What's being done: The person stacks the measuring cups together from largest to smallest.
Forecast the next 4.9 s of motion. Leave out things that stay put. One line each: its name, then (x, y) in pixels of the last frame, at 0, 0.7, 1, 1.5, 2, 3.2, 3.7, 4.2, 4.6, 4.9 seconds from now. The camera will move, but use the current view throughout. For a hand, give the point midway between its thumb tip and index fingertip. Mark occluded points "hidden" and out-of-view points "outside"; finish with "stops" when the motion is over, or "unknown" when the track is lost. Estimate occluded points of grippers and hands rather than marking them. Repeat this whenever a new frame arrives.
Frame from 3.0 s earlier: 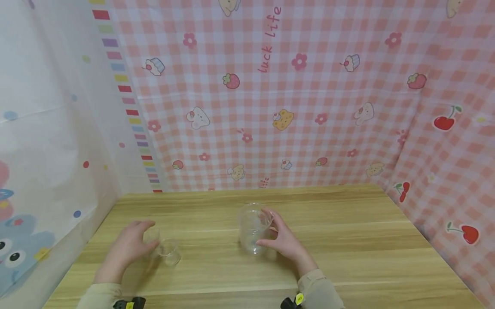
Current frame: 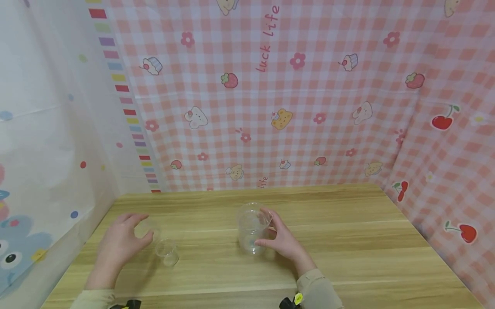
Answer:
medium clear measuring cup: (148, 233) (154, 230) (156, 229) (161, 229) (168, 229) (187, 231) (194, 230) (201, 228) (205, 224) (209, 220)
left hand: (153, 222) (158, 218) (161, 218) (166, 218) (174, 219) (193, 222) (200, 221) (205, 220) (209, 215) (213, 212)

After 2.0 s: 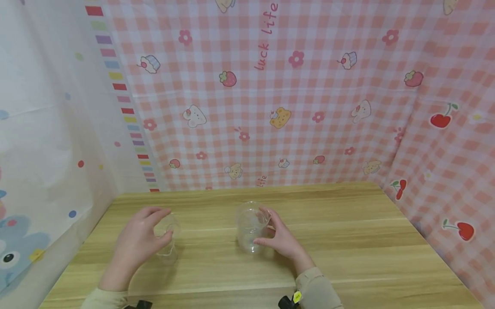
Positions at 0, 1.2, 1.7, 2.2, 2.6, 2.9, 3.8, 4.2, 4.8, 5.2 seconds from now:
medium clear measuring cup: (167, 228) (186, 230) (193, 229) (199, 227) (204, 223) (208, 219) (221, 209) (232, 207) (243, 208) (247, 212)
left hand: (173, 218) (192, 222) (199, 220) (204, 219) (208, 215) (212, 211) (225, 201) (236, 198) (248, 202) (251, 205)

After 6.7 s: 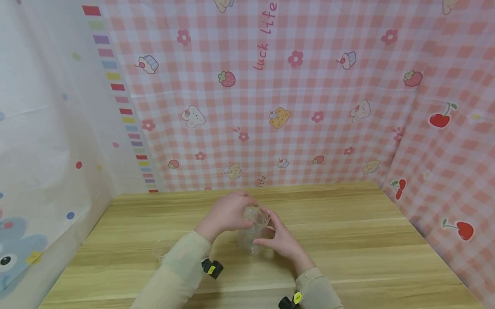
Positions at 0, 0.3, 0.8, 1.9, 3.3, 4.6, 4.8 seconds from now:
medium clear measuring cup: (253, 219) (254, 220) (256, 223) (256, 226) (256, 227) stops

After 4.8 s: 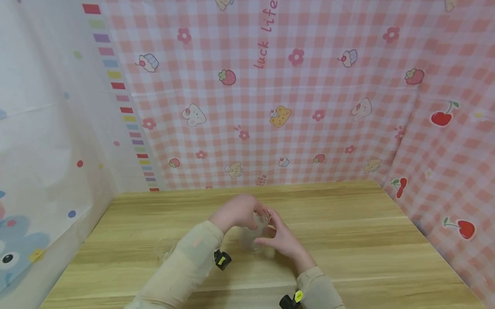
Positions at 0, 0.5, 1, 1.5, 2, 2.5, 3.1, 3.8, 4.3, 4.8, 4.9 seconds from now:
left hand: (257, 219) (258, 219) (259, 218) (260, 215) (258, 214) (252, 212) (244, 213) (231, 216) (218, 217) (202, 215) (200, 215)

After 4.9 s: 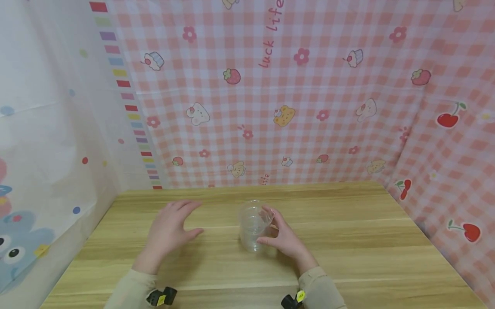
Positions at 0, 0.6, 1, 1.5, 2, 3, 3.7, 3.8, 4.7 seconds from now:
small clear measuring cup: (169, 249) (169, 249) (169, 249) (169, 249) (169, 249) (171, 248) (173, 248) (173, 247) (179, 241)
left hand: (203, 213) (191, 216) (184, 221) (181, 233) (179, 240) (176, 240) (179, 241) (178, 241) (183, 233)

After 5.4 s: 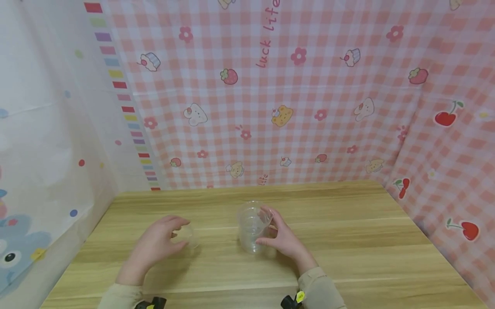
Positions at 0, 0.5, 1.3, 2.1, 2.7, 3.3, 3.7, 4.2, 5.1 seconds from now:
small clear measuring cup: (184, 235) (197, 229) (210, 219) (220, 206) (232, 200) (242, 201) (246, 204) (251, 208) (255, 214)
left hand: (191, 228) (203, 224) (216, 214) (225, 202) (237, 196) (246, 197) (249, 199) (252, 203) (255, 210)

